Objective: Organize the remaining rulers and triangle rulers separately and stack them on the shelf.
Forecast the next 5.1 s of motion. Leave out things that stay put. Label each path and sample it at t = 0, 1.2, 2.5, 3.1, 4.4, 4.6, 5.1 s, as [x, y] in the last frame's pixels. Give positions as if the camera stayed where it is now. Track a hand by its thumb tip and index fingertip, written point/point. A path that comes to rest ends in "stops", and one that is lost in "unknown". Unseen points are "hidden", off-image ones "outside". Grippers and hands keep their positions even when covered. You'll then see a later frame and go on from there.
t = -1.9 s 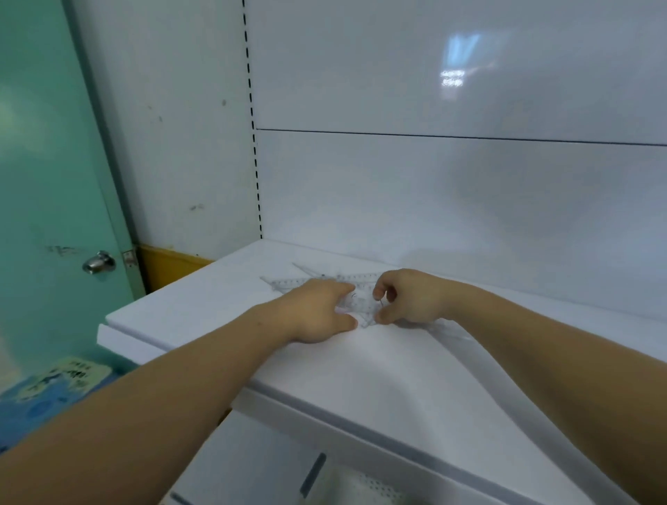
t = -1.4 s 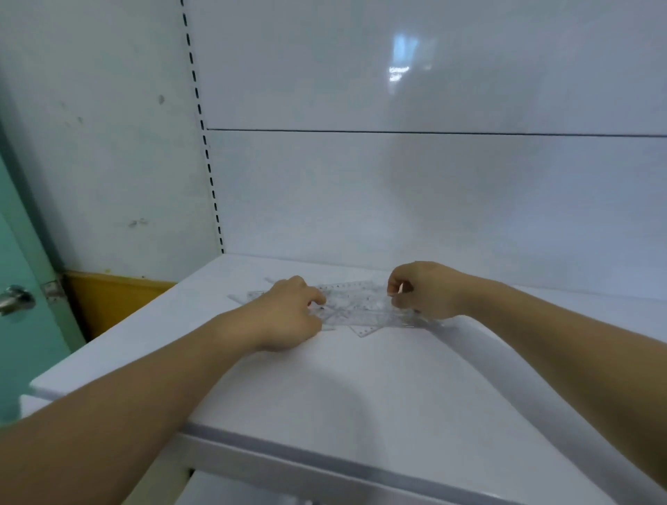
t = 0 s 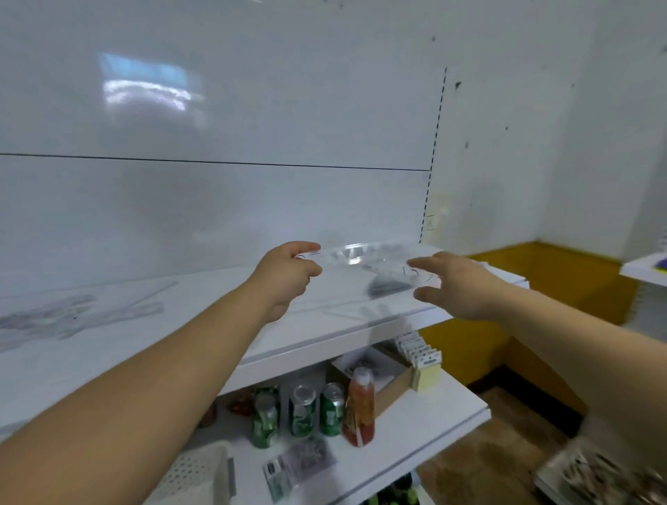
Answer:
clear straight ruler: [349, 254] [343, 223] [382, 249] hidden hidden hidden hidden
clear straight ruler: [401, 273] [362, 250] hidden hidden hidden hidden hidden
clear straight ruler: hidden hidden hidden hidden hidden [27, 304] [52, 283]
left hand: [313, 270]/[321, 249] [321, 237]/[313, 230] [364, 253]/[352, 245] [260, 287]/[235, 275] outside outside outside
right hand: [409, 287]/[402, 254] [377, 249]/[371, 243] [405, 248]/[398, 232] [286, 249]/[277, 237] [33, 319]/[58, 310] [41, 300]/[45, 295] [35, 282]/[75, 290]

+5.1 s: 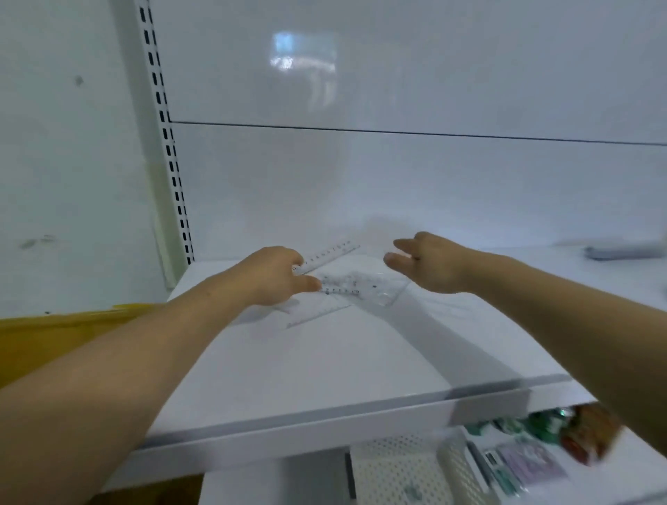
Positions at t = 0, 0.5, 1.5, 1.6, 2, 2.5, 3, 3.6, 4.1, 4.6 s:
clear straight ruler with black numbers: [327, 256] [582, 273] [629, 211] [625, 210] [595, 210] [618, 224] [638, 246] hidden hidden hidden
clear straight ruler: [380, 255] outside [664, 241] [641, 238] [609, 248] [611, 248] hidden hidden hidden hidden
left hand: [322, 279]/[304, 266] [560, 284]/[549, 252] [600, 225]/[591, 220] [600, 225]/[591, 213] [580, 222]/[569, 209] [602, 232]/[579, 225] [622, 247]/[596, 240] [587, 256]/[546, 240] [462, 345]/[404, 334] [349, 323]/[306, 301]
right hand: [386, 254]/[396, 264] outside outside outside/[658, 230] [627, 246]/[605, 236] [648, 249]/[626, 227] outside/[644, 226] [607, 230]/[580, 215] [487, 293]/[450, 263] [381, 297]/[370, 277]

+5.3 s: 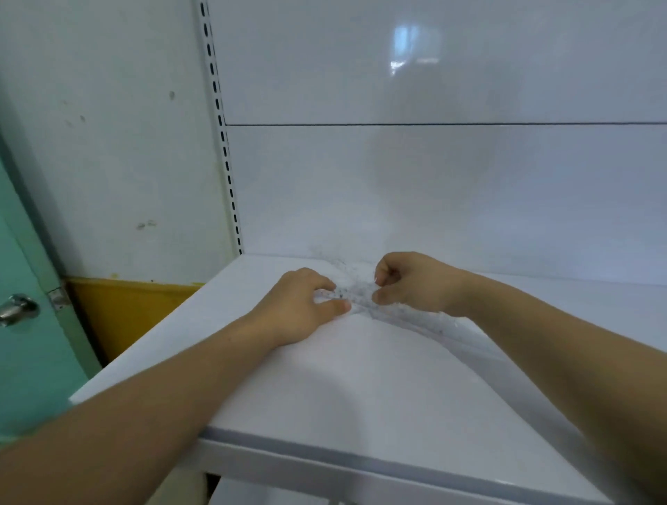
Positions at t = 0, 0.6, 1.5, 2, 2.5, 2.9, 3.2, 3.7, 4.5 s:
clear straight ruler: [354, 297] [364, 305] outside outside outside outside outside outside outside
clear straight ruler with stencil holes: [370, 276] [424, 286] outside outside outside outside outside hidden hidden
left hand: [349, 298]/[338, 281] [331, 307]/[338, 294] outside outside outside outside outside outside outside
right hand: [372, 299]/[380, 285] [436, 295]/[443, 302] unknown

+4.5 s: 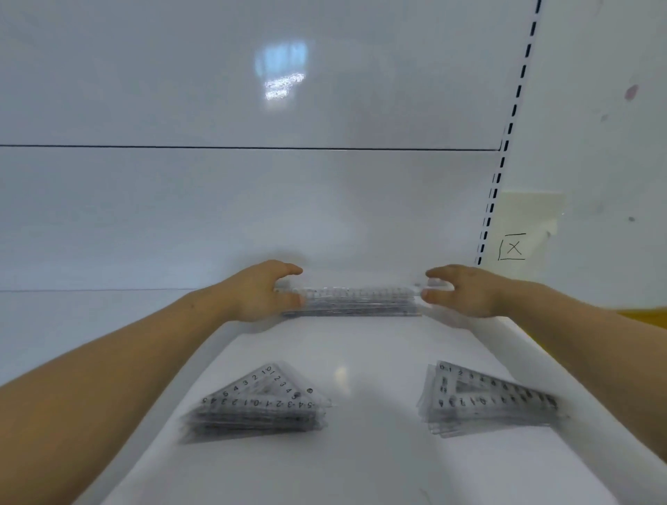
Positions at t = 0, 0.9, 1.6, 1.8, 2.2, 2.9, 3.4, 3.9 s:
left hand: [306, 295]/[302, 266] outside outside outside outside outside outside outside
right hand: [419, 292]/[426, 270] outside outside outside outside outside outside outside

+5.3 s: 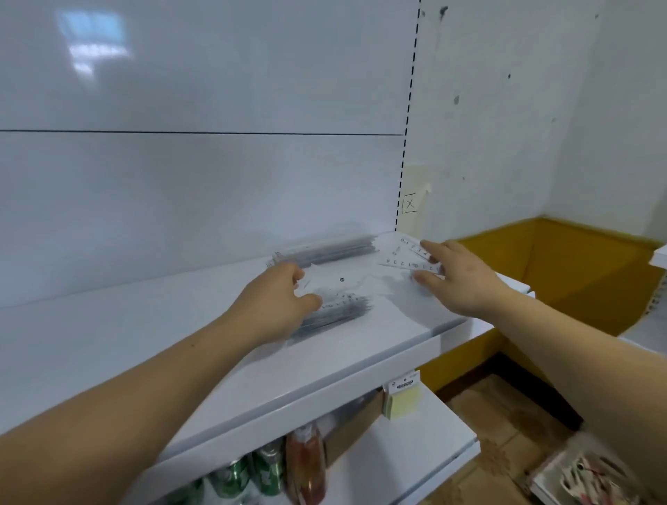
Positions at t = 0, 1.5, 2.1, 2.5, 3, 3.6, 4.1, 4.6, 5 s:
clear triangle ruler: [328, 288] [324, 301] hidden hidden hidden hidden hidden hidden hidden
clear narrow triangle ruler with black numbers: [411, 256] [439, 270] stops
left hand: [320, 293]/[303, 273] [315, 338]/[258, 313] [8, 498]/outside unknown
right hand: [413, 267]/[422, 235] [405, 339]/[388, 320] [111, 358]/[139, 300] outside outside outside outside outside outside

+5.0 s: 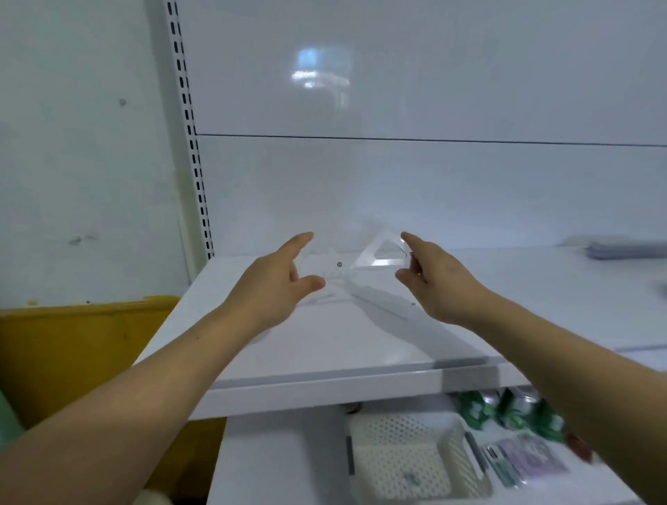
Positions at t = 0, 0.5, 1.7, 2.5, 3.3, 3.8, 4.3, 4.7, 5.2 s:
clear triangle ruler: [324, 267] [559, 298] [655, 273] outside outside hidden hidden hidden hidden
clear triangle ruler: [384, 252] outside outside outside hidden hidden hidden hidden hidden
clear narrow triangle ruler: [396, 306] [396, 306] [396, 306] [396, 306] [396, 306] [396, 306] [396, 306] [396, 306] [350, 291]
left hand: [323, 275]/[314, 227] [548, 309]/[531, 279] [660, 283]/[624, 269] outside/[648, 273] outside/[658, 266] outside/[616, 302] [516, 363]/[444, 335] [370, 362]/[316, 334] [339, 320]/[303, 298]
right hand: [397, 266]/[399, 230] outside outside outside outside outside [542, 298]/[504, 263] [399, 322]/[390, 297] [354, 294]/[353, 300]

